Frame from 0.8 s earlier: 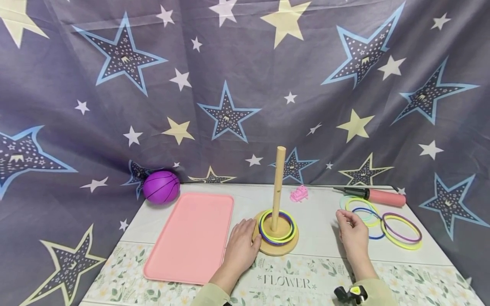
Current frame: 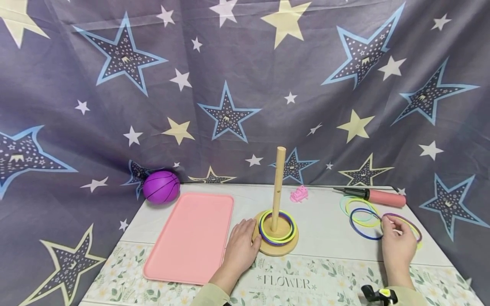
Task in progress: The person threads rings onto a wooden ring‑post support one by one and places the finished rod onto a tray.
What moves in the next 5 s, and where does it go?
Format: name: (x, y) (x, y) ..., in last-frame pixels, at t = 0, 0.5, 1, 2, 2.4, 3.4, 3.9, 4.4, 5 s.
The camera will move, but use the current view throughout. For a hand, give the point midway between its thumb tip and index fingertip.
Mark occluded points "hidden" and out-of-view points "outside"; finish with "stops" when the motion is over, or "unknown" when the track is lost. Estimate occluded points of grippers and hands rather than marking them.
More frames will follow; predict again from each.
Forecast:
purple plastic ring: (402, 228) (402, 228) (402, 228) (400, 229) (399, 232) (398, 225) (386, 215) (369, 197) (343, 182)
right hand: (381, 217) (411, 224) (420, 231) (415, 235) (416, 238) (410, 228) (399, 216) (380, 196) (354, 177)

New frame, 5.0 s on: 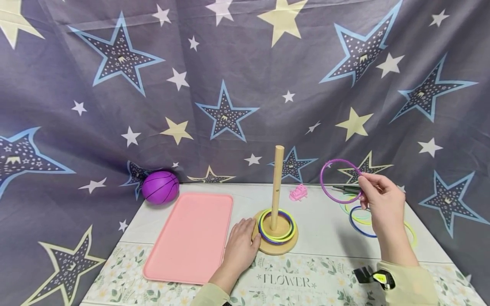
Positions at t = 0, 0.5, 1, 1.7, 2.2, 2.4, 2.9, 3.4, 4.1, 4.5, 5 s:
purple plastic ring: (341, 181) (326, 171) (307, 164) (287, 162) (282, 170) (281, 175) (278, 188) (277, 197) (277, 210) (278, 214) (279, 220)
right hand: (352, 175) (336, 165) (318, 156) (298, 153) (293, 162) (292, 167) (288, 180) (287, 190) (286, 202) (286, 207) (286, 210)

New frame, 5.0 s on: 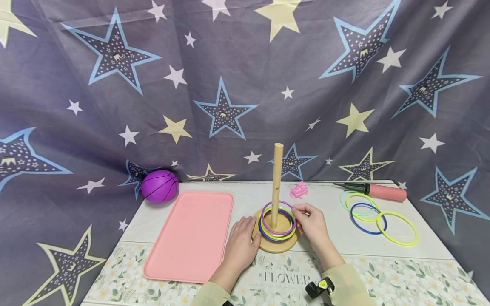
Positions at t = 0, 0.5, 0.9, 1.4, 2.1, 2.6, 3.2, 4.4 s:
right hand: (286, 208) (285, 211) (285, 212) (285, 212) (309, 203) (325, 201) (351, 203) (391, 215)

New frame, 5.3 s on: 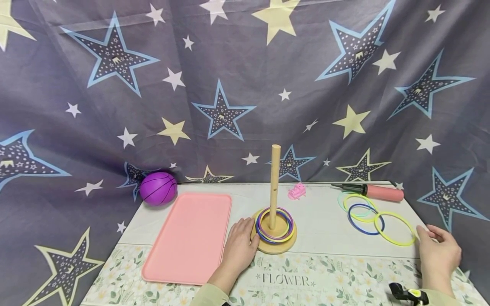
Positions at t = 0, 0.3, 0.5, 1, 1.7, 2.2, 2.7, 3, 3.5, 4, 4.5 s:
yellow plastic ring: (395, 229) (395, 229) (395, 229) (395, 229) (395, 229) (396, 229) (398, 235) (398, 235) (402, 233) (405, 229) (400, 222)
right hand: (418, 223) (422, 227) (421, 229) (417, 233) (413, 235) (412, 237) (414, 239) (415, 239) (419, 234) (418, 230) (412, 221)

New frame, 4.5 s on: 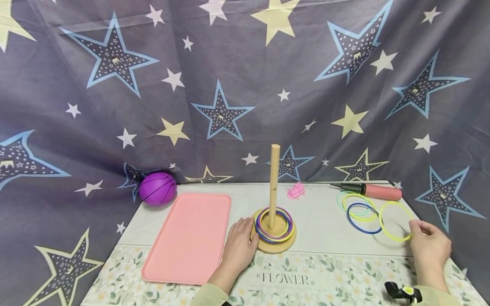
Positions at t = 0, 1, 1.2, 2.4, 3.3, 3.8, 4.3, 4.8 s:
yellow plastic ring: (398, 221) (376, 205) (372, 202) (341, 185) (317, 173) (302, 168) (290, 164) (281, 163)
right hand: (410, 220) (386, 202) (382, 198) (348, 176) (326, 161) (313, 155) (302, 151) (293, 151)

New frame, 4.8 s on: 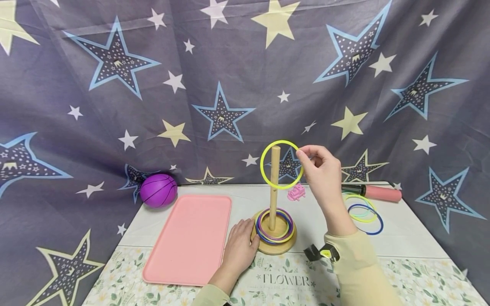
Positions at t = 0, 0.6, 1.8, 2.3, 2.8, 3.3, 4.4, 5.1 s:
yellow plastic ring: (281, 164) (278, 169) (280, 194) (280, 205) (278, 214) (278, 218) (276, 223) (277, 223)
right hand: (293, 152) (290, 157) (290, 184) (288, 195) (287, 204) (285, 208) (284, 213) (287, 210)

